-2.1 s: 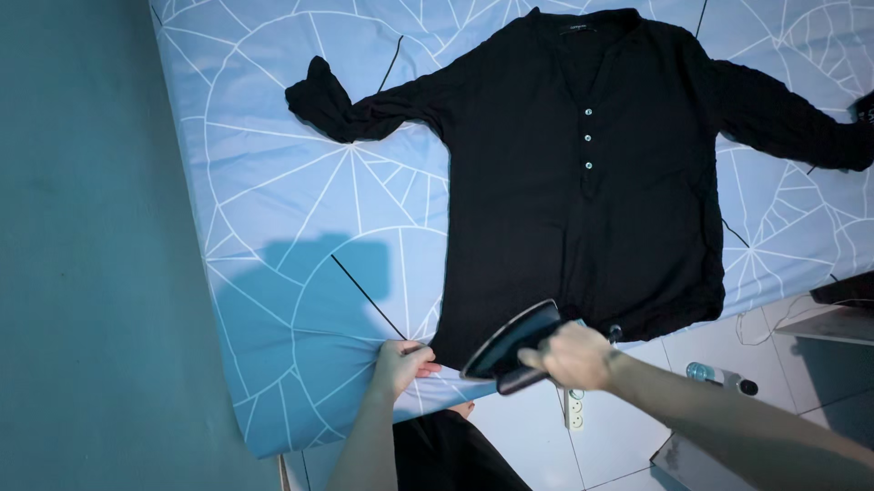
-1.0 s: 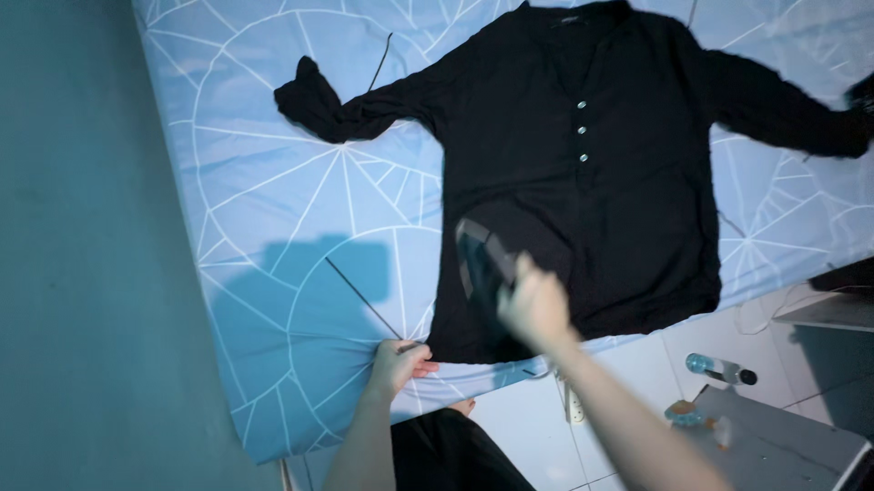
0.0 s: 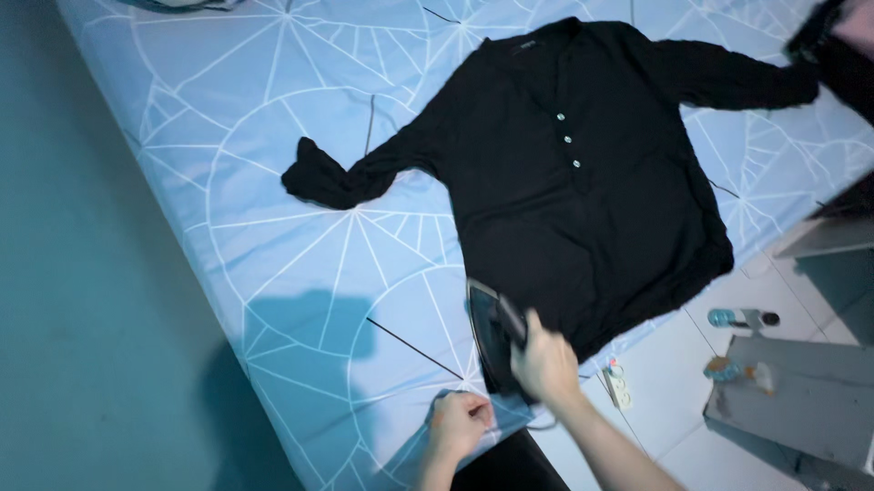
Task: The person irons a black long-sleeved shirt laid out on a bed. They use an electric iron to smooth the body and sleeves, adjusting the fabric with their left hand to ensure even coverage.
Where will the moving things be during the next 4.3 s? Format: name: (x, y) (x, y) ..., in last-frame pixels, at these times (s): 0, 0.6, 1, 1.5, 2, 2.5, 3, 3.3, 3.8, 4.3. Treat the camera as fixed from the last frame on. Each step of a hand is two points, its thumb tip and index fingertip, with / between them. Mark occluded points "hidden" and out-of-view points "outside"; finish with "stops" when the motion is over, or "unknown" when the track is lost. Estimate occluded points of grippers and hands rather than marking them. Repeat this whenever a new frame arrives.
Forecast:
black electric iron: (501, 341) (488, 378) (491, 306) (496, 300) (577, 289) (584, 328) (560, 388) (605, 379) (581, 340) (596, 350)
black long-sleeved shirt: (574, 191) (570, 200) (570, 200) (570, 200) (596, 194) (602, 193) (612, 198) (609, 199) (591, 216) (600, 221)
left hand: (481, 412)/(486, 412) (428, 349)/(434, 343) (424, 342)/(436, 341) (424, 341)/(436, 342) (505, 373)/(495, 369) (500, 371)/(495, 369) (509, 361)/(488, 356) (509, 362)/(498, 360) (497, 357)/(481, 357) (493, 354)/(482, 358)
right hand: (513, 343)/(529, 307) (498, 392)/(523, 359) (507, 317)/(526, 297) (509, 314)/(525, 290) (596, 308)/(593, 284) (619, 350)/(595, 333) (591, 407)/(570, 396) (641, 396)/(617, 387) (617, 358)/(595, 343) (623, 375)/(602, 350)

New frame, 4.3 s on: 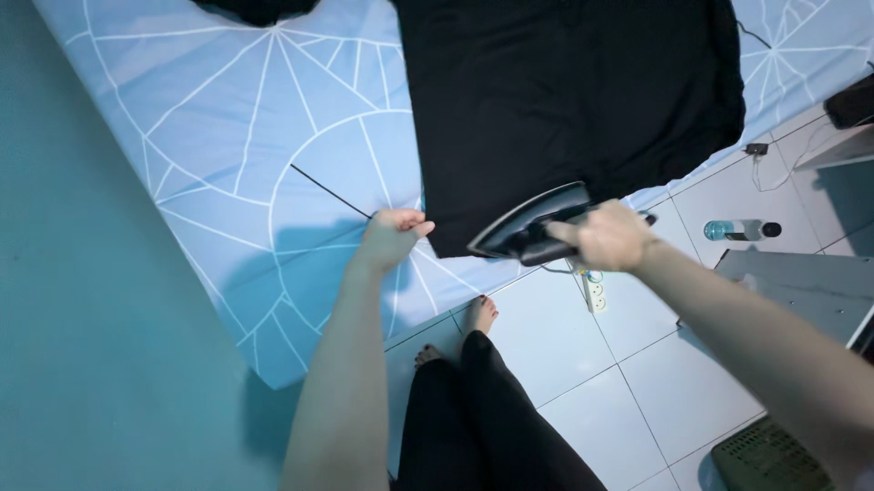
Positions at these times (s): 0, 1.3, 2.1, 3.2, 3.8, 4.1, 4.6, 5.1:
black electric iron: (535, 228) (530, 206) (500, 180) (490, 223) (531, 213) (669, 200) (697, 182) (676, 177)
black long-sleeved shirt: (567, 82) (551, 57) (545, 74) (533, 73) (511, 76) (516, 69) (489, 73) (492, 65)
left hand: (426, 230)/(415, 234) (421, 243)/(411, 247) (428, 247)/(407, 252) (412, 245)/(390, 246) (411, 240)/(390, 240) (417, 240)/(396, 243) (404, 244)/(389, 245) (529, 207)/(531, 166)
right hand: (559, 255)/(542, 229) (571, 231)/(556, 201) (527, 201)/(521, 174) (511, 244)/(523, 218) (549, 226)/(566, 217) (688, 198)/(690, 211) (721, 184)/(721, 195) (695, 187)/(705, 190)

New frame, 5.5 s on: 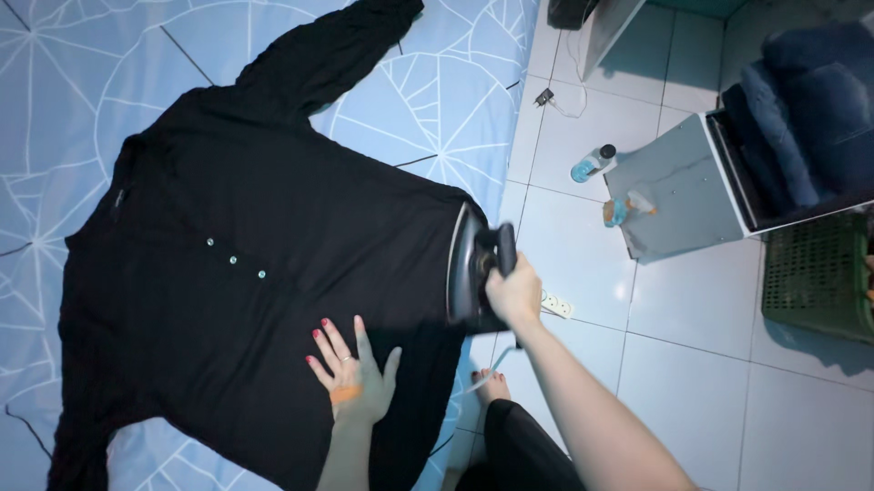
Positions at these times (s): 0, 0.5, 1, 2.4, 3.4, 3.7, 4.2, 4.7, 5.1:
black electric iron: (479, 269) (481, 268) (445, 400) (420, 398) (498, 268) (472, 257) (477, 210) (402, 179) (393, 188)
black long-sleeved shirt: (273, 284) (273, 284) (273, 284) (297, 287) (297, 289) (286, 293) stops
left hand: (399, 350)/(355, 316) (402, 355)/(358, 321) (376, 441)/(372, 417) outside (387, 490)/outside (387, 379)/(361, 355) (397, 344)/(359, 325) stops
right hand: (499, 272)/(507, 264) (499, 267)/(509, 259) (462, 403)/(471, 384) (437, 409)/(427, 406) (536, 286)/(524, 280) (484, 259)/(502, 233) (484, 177)/(508, 166) (404, 167)/(407, 139) (406, 177)/(405, 141)

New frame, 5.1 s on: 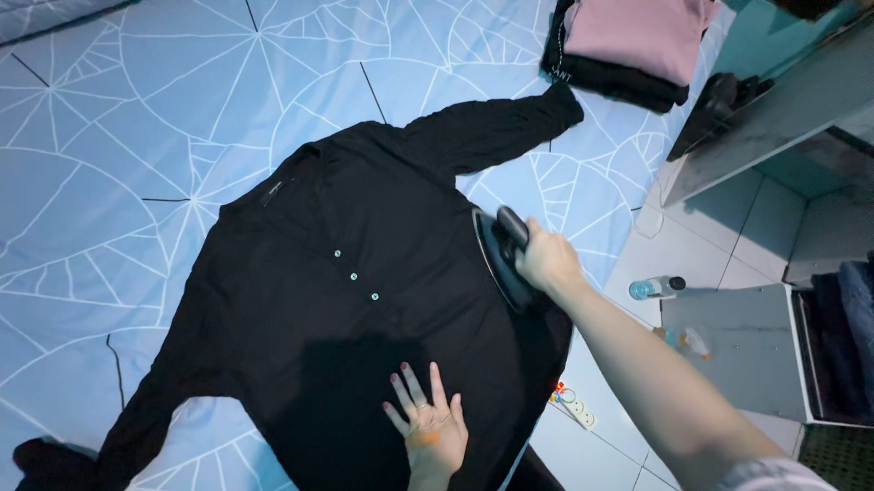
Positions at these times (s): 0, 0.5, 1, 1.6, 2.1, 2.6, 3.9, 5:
black electric iron: (507, 256) (519, 275) (487, 266) (505, 217) (503, 202) (503, 202) (584, 332) (497, 400)
left hand: (457, 396)/(431, 364) (458, 317)/(439, 289) (440, 295)/(419, 272) (438, 300)/(416, 271) (436, 302)/(414, 273) (437, 301)/(416, 275) (518, 358)/(499, 322) (445, 420)/(416, 389)
right hand: (523, 251)/(530, 224) (538, 269)/(545, 247) (518, 278)/(514, 248) (516, 218)/(525, 195) (514, 199)/(525, 178) (513, 196)/(525, 179) (599, 336)/(607, 314) (524, 416)/(528, 377)

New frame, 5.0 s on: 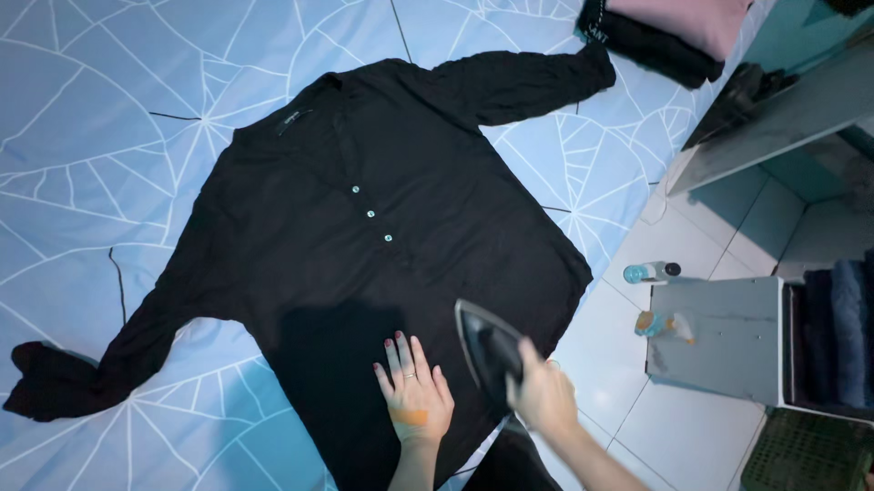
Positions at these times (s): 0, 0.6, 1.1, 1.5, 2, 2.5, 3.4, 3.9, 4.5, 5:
black electric iron: (492, 355) (443, 280) (402, 205) (409, 213) (377, 187) (334, 140) (296, 140) (324, 144) (313, 162) (280, 180)
left hand: (439, 370)/(413, 338) (435, 366)/(414, 342) (349, 251)/(315, 230) (350, 254)/(312, 231) (352, 258)/(314, 234) (350, 258)/(312, 233) (354, 261)/(318, 235) (351, 266)/(317, 243) (236, 223)/(220, 212) (202, 200)/(203, 208)
right hand: (516, 370)/(524, 334) (464, 283)/(464, 253) (421, 198)/(417, 170) (431, 206)/(417, 176) (391, 176)/(366, 146) (345, 133)/(331, 103) (304, 130)/(294, 104) (344, 132)/(338, 112) (331, 149)/(314, 134) (286, 168)/(276, 151)

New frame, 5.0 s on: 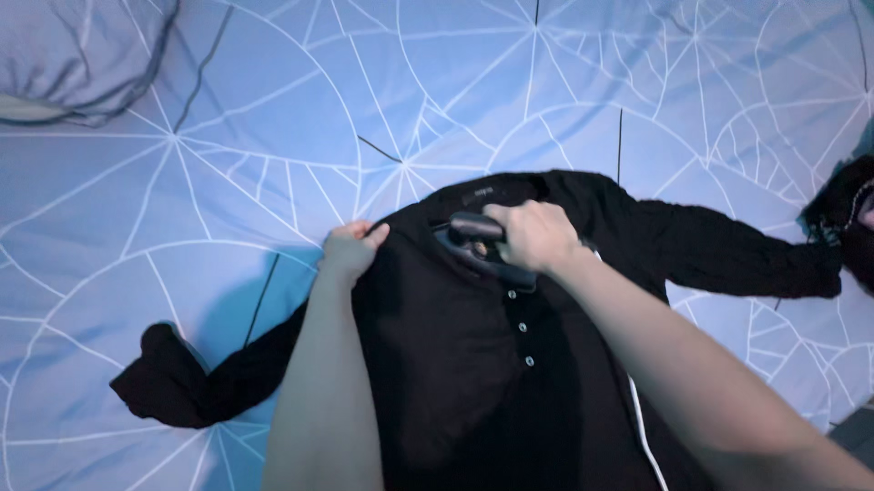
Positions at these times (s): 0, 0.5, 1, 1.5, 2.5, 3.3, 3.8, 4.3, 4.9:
black electric iron: (483, 248) (482, 228) (528, 267) (545, 238) (569, 172) (597, 204) (642, 188) (624, 208) (603, 270)
black long-sleeved shirt: (527, 357) (523, 355) (520, 355) (525, 352) (506, 346) (503, 344) (501, 344) (494, 346) (495, 351)
left hand: (390, 225)/(382, 228) (386, 223)/(379, 230) (385, 224)/(378, 231) (387, 225)/(379, 229) (519, 178)/(510, 186) (509, 180)/(504, 184) stops
right hand: (496, 241)/(492, 220) (509, 234)/(502, 209) (560, 256)/(555, 233) (570, 240)/(576, 215) (576, 167)/(596, 150) (618, 206)/(631, 181) (666, 181)/(677, 162) (653, 206)/(662, 188) (636, 275)/(643, 235)

